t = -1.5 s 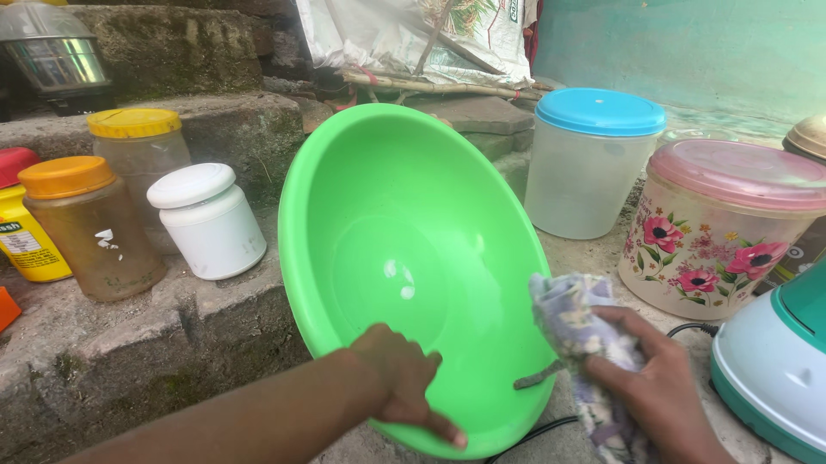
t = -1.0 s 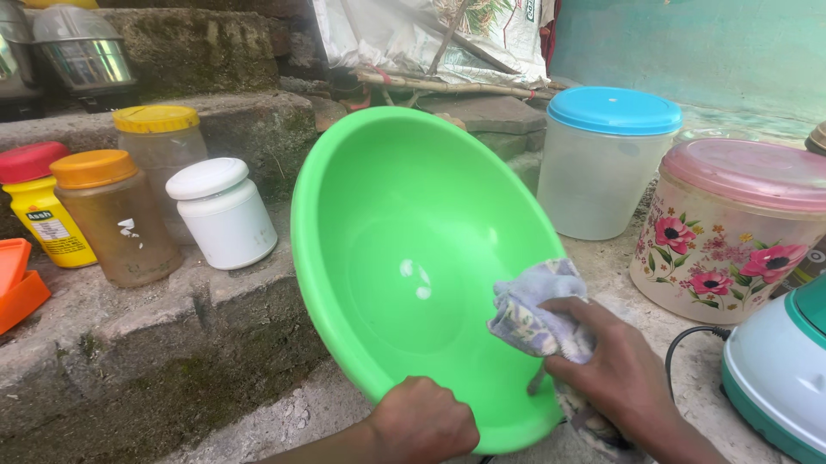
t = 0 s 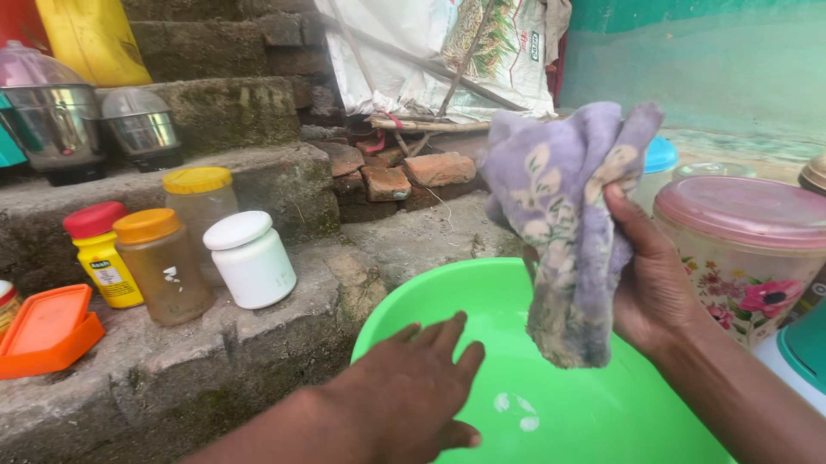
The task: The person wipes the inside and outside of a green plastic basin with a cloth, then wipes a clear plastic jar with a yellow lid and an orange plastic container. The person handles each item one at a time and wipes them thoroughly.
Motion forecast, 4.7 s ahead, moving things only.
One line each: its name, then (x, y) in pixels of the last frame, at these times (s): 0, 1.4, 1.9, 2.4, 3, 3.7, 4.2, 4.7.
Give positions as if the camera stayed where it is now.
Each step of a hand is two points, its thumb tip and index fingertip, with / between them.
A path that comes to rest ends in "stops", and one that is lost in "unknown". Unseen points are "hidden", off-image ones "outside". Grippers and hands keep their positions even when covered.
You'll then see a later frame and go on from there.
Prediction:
purple floral cloth: (570, 226) (264, 293) (256, 321) (259, 283) (302, 316) (281, 368) (348, 398) (318, 380)
brownish clear plastic jar: (168, 273) (168, 273) (141, 283) (110, 320) (203, 339) (193, 404) (238, 344) (224, 404)
orange-yellow jar lid: (146, 224) (146, 224) (125, 231) (179, 294) (251, 334) (279, 340) (298, 345) (266, 394)
left hand: (477, 442)/(468, 347) (184, 269)/(128, 224) (169, 261)/(108, 222) (205, 341)/(164, 247) (271, 375)/(244, 292) (241, 443)/(309, 358) (276, 401)/(293, 316) (241, 448)/(308, 352)
right hand: (608, 196)/(568, 189) (286, 242)/(263, 249) (266, 277)/(260, 292) (248, 260)/(275, 241) (246, 354)/(277, 295) (302, 414)/(272, 339) (279, 358)/(325, 334) (272, 438)/(300, 334)

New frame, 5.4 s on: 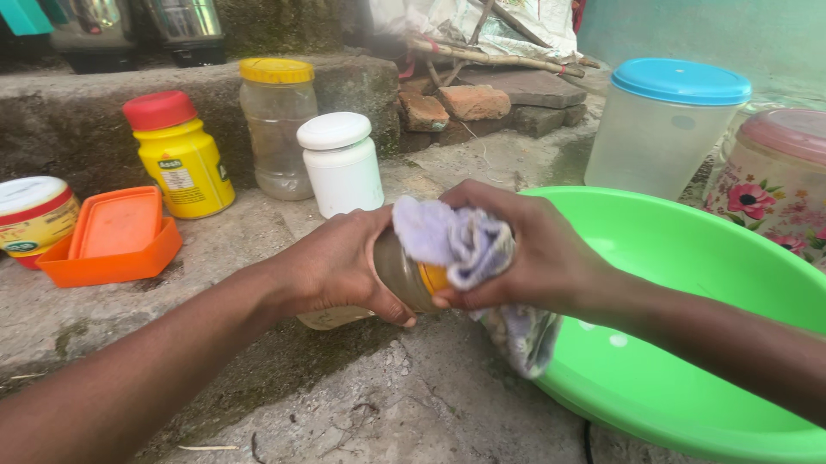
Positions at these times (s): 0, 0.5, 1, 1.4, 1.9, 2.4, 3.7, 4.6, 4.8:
purple floral cloth: (478, 264) (409, 266) (417, 237) (397, 263) (399, 275) (398, 256) (393, 247) (401, 221) (401, 242)
brownish clear plastic jar: (361, 281) (322, 264) (232, 172) (213, 197) stops
orange-yellow jar lid: (436, 277) (401, 236) (365, 193) (347, 209) (351, 219) (370, 178) (363, 272) (378, 183) (396, 186)
left hand: (403, 331)/(425, 238) (355, 316)/(374, 202) (269, 167)/(223, 127) (254, 195)/(177, 151) (257, 195)/(114, 120) (286, 171)/(318, 189) (304, 228)/(365, 225) (344, 159)/(404, 177) (358, 167)/(410, 192)
right hand: (439, 306)/(434, 215) (429, 310)/(385, 244) (358, 213)/(380, 176) (336, 226)/(368, 191) (341, 234)/(369, 196) (379, 178)/(395, 176) (435, 299)/(387, 235) (416, 203)/(391, 183) (429, 244)/(422, 194)

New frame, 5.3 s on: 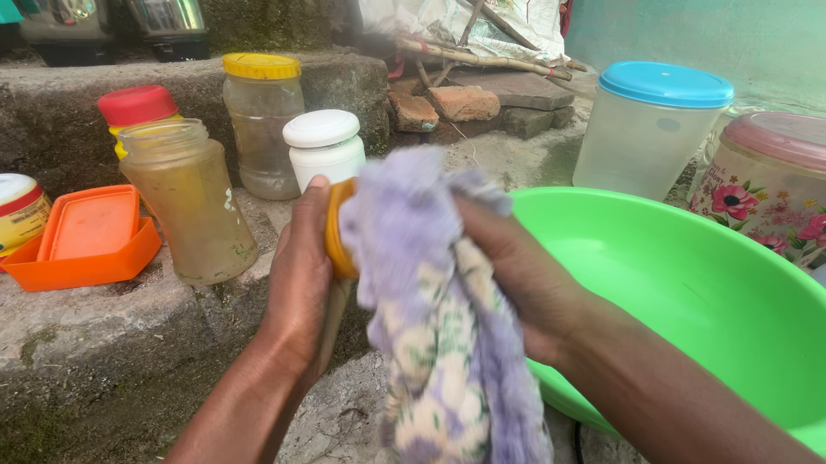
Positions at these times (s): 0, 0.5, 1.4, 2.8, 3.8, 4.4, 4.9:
purple floral cloth: (439, 309) (462, 236) (438, 266) (275, 261) (288, 283) (252, 323) (347, 245)
brownish clear plastic jar: (190, 202) (190, 202) (190, 202) (151, 163) (130, 197) (132, 196) (210, 226)
orange-yellow jar lid: (342, 229) (367, 255) (386, 202) (130, 301) (158, 296) (147, 322) (182, 338)
left hand: (317, 185)/(370, 192) (343, 198)/(355, 233) (357, 208)/(368, 192) (31, 223)/(117, 228) (132, 213)/(126, 252) (159, 222)/(104, 219) (233, 276)/(161, 207)
right hand: (422, 204)/(384, 211) (455, 205)/(466, 182) (442, 188)/(446, 192) (159, 239)/(152, 165) (211, 296)/(168, 170) (251, 340)/(186, 220) (323, 203)/(328, 144)

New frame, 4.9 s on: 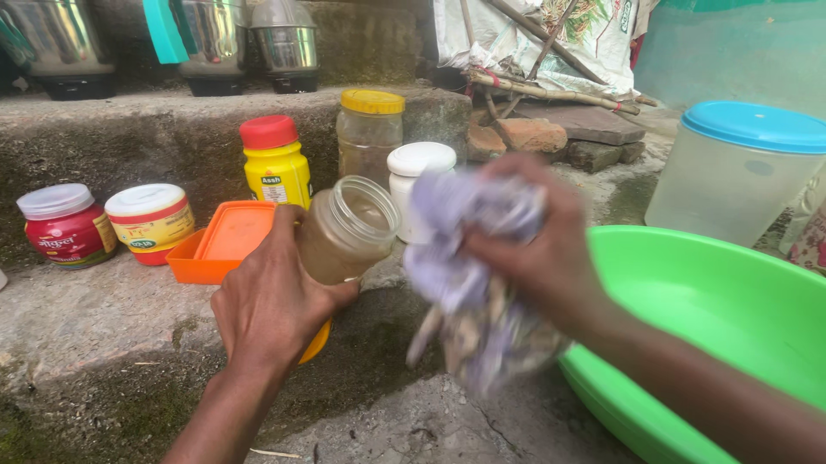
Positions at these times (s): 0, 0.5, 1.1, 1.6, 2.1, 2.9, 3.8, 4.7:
purple floral cloth: (475, 271) (480, 250) (499, 252) (575, 309) (565, 277) (515, 261) (609, 191) (520, 233)
brownish clear plastic jar: (333, 242) (382, 191) (437, 241) (477, 266) (445, 261) (434, 226) (418, 267) (463, 249)
orange-yellow jar lid: (312, 338) (357, 329) (412, 318) (431, 345) (414, 340) (403, 312) (382, 337) (433, 332)
left hand: (356, 288)/(303, 224) (407, 238)/(411, 159) (454, 246)/(428, 215) (482, 273)/(453, 225) (448, 258)/(429, 237) (411, 222)/(416, 208) (416, 265)/(391, 253) (467, 244)/(454, 220)
right hand: (457, 232)/(466, 182) (475, 270)/(474, 225) (478, 245)/(506, 213) (535, 183)/(512, 221) (573, 153)/(545, 157) (561, 224)/(508, 224) (718, 86)/(644, 111) (502, 244)/(541, 145)

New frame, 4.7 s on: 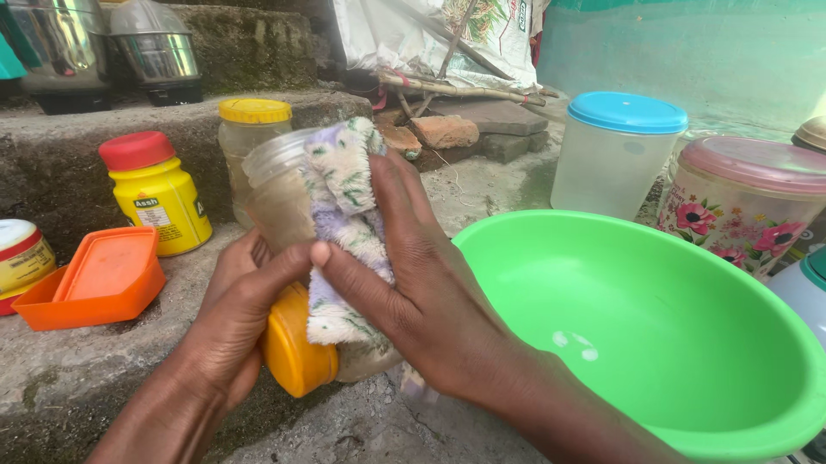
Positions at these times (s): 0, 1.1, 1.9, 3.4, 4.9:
purple floral cloth: (348, 232) (421, 261) (373, 249) (418, 297) (419, 321)
brownish clear plastic jar: (316, 251) (383, 305) (366, 292) (386, 324) (377, 347)
orange-yellow jar lid: (299, 340) (312, 367) (313, 368) (265, 408) (264, 404)
left hand: (318, 246)/(324, 221) (379, 311)/(292, 192) (349, 291)/(345, 282) (338, 328)/(357, 304) (334, 295)/(325, 311)
right hand: (317, 245)/(369, 141) (416, 213)/(429, 182) (386, 257)/(389, 201) (387, 293)/(412, 217) (386, 328)/(419, 244)

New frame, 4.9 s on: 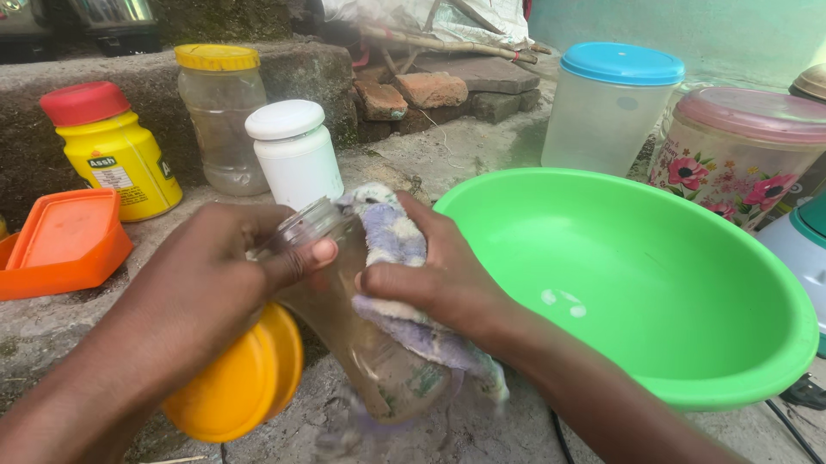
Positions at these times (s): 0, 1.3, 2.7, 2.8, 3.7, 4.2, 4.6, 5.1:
purple floral cloth: (407, 284) (342, 258) (389, 232) (381, 254) (386, 236) (367, 298) (466, 333) (355, 322)
brownish clear plastic jar: (361, 312) (342, 271) (328, 226) (321, 235) (323, 190) (273, 220) (268, 194) (238, 217)
orange-yellow jar lid: (239, 376) (255, 375) (285, 351) (296, 359) (294, 361) (294, 361) (301, 355) (277, 360)
left hand: (312, 257)/(303, 276) (276, 243)/(297, 244) (264, 229)/(287, 227) (302, 245)/(320, 237) (283, 259)/(318, 227) (204, 231)/(322, 275) (288, 214)/(293, 233) (213, 203)/(274, 221)
right hand: (370, 291)/(405, 203) (321, 343)/(320, 183) (324, 279)/(390, 179) (308, 273)/(375, 185) (330, 254)/(355, 210) (331, 325)/(324, 283) (363, 332)/(354, 287) (334, 349)/(336, 265)

